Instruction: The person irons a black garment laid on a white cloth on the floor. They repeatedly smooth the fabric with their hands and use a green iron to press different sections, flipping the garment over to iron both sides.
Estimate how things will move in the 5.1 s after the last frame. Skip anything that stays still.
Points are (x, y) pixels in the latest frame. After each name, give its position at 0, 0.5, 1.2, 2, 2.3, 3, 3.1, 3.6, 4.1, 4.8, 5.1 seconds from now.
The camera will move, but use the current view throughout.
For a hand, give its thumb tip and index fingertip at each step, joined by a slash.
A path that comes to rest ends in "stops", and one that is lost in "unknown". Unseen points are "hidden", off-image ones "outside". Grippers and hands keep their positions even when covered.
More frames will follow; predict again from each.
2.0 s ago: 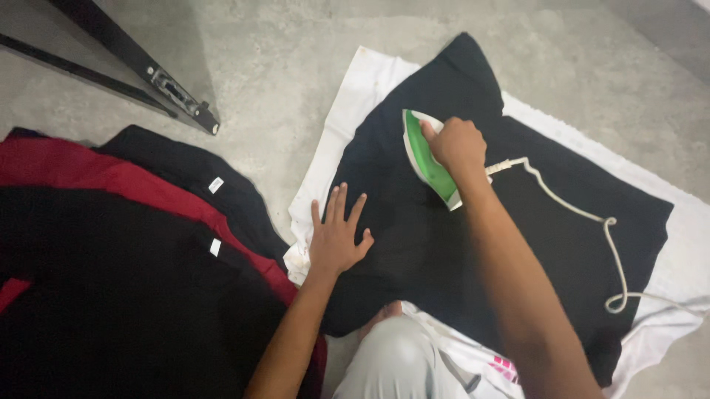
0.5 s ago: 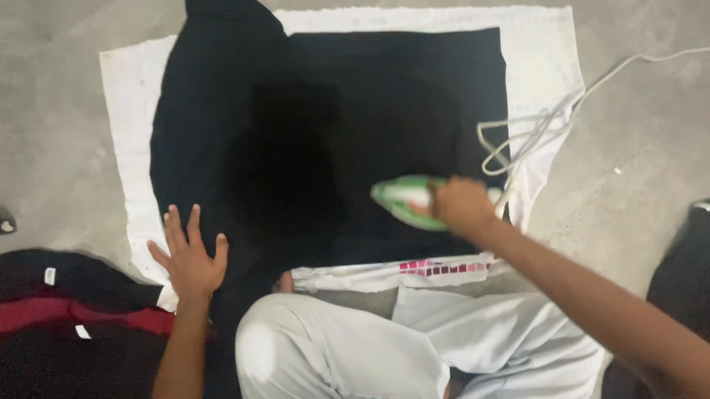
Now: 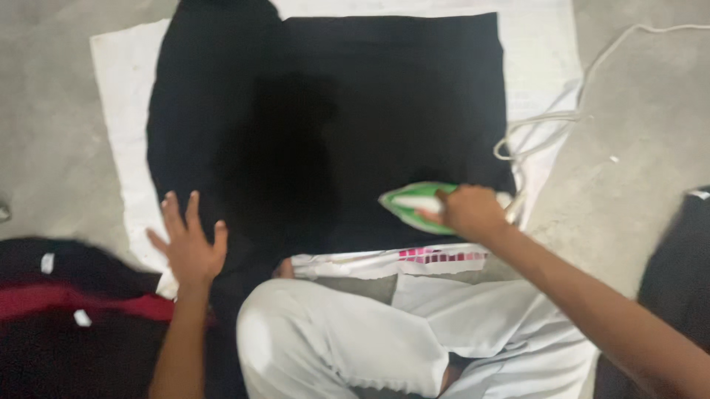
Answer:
green and white iron: (433, 207) (328, 190) (256, 179) (335, 147) (357, 94) (449, 105) (442, 155) (499, 99) (508, 216) (436, 92) (415, 174)
left hand: (223, 222)/(197, 192) (222, 225)/(194, 194) (226, 225)/(172, 197) stops
right hand: (423, 207)/(447, 201) (316, 193)/(340, 182) (221, 181)/(260, 169) (319, 143)/(346, 134) (336, 69)/(369, 73) (440, 81)/(472, 91) (436, 131)/(467, 140) (496, 64)/(529, 83) (495, 207)/(517, 202) (418, 62)/(452, 71) (401, 165)/(431, 162)

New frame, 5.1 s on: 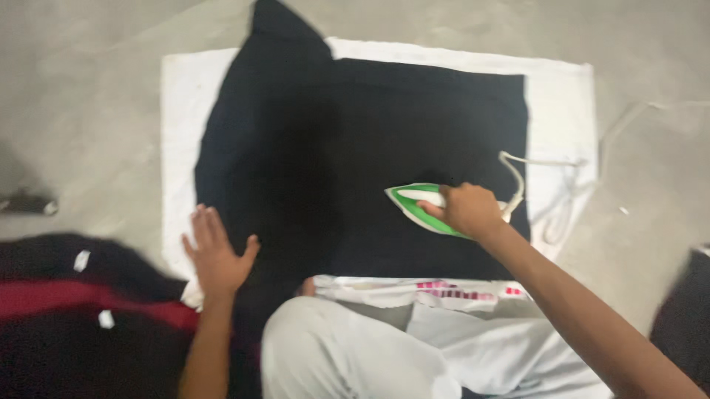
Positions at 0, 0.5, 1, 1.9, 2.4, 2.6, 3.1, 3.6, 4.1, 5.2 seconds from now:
green and white iron: (435, 207) (662, 247) (621, 157) (600, 155) stops
black T-shirt: (353, 168) (353, 168) (353, 168) (353, 168) (362, 170) (359, 161) (355, 142) (359, 278) (351, 171) (338, 230)
left hand: (254, 242)/(209, 211) (254, 239)/(212, 211) (249, 237)/(207, 209) (245, 272)/(233, 245) (258, 292)/(257, 291) (239, 239)/(244, 240) (237, 243)/(254, 200) (244, 219)/(232, 225) (240, 195)/(202, 186) (178, 294)/(158, 298)
right hand: (423, 197)/(449, 197) (647, 201)/(672, 218) (643, 185)/(617, 178) (496, 232)/(496, 230) (456, 254)/(455, 254) (441, 270)/(442, 251) (496, 211)/(489, 202) (475, 229)/(479, 232) (490, 224)/(514, 213) (498, 231)/(500, 228)

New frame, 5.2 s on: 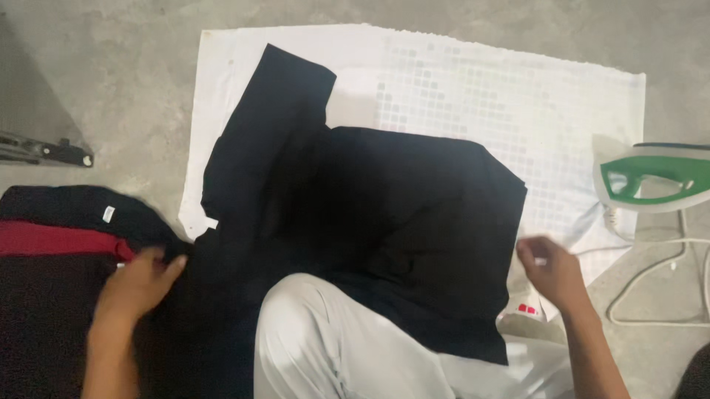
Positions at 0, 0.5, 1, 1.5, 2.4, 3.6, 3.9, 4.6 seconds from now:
green and white iron: (655, 177) (655, 177) (655, 177) (655, 177) (655, 177) (655, 177) (655, 177) (539, 188)
black T-shirt: (349, 222) (358, 223) (357, 213) (368, 184) (362, 206) stops
left hand: (187, 258)/(169, 259) (321, 128)/(319, 108) (318, 81)/(309, 76) (337, 89)/(335, 64) (219, 211)/(200, 203) (275, 149)/(263, 121) (293, 196)/(287, 166) (296, 199)/(293, 171)
right hand: (519, 248)/(522, 245) (538, 153)/(539, 157) (544, 148)/(545, 141) (500, 200)/(498, 194) (502, 220)/(520, 205) (536, 203)/(566, 185) (627, 208)/(683, 216) (536, 169)/(555, 170)

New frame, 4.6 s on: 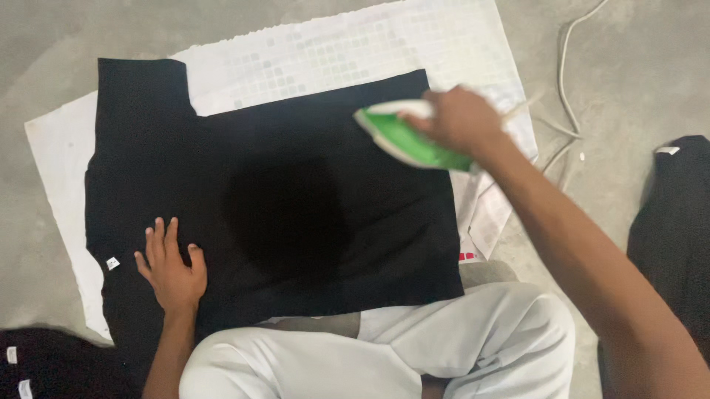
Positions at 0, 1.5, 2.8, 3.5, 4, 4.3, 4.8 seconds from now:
green and white iron: (419, 135) (366, 156) (385, 154) (296, 191) (236, 167) (202, 199) (145, 206)
left hand: (192, 247)/(176, 221) (190, 246)/(173, 220) (191, 247)/(169, 219) (164, 283)/(151, 255) stops
right hand: (401, 120)/(427, 111) (349, 149)/(372, 133) (369, 157)/(394, 144) (274, 194)/(302, 175) (193, 159)/(238, 149) (159, 196)/(207, 182) (94, 203)/(143, 185)

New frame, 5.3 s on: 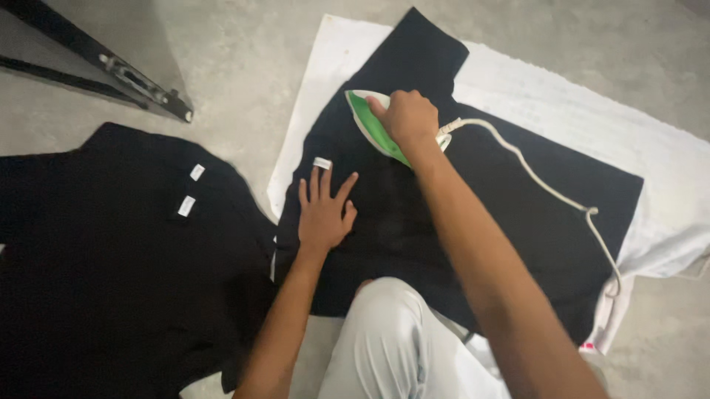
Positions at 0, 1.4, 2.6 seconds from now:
green and white iron: (386, 126) (507, 222) (540, 196)
right hand: (368, 106)/(393, 113) (503, 213)/(522, 223) (542, 180)/(561, 193)

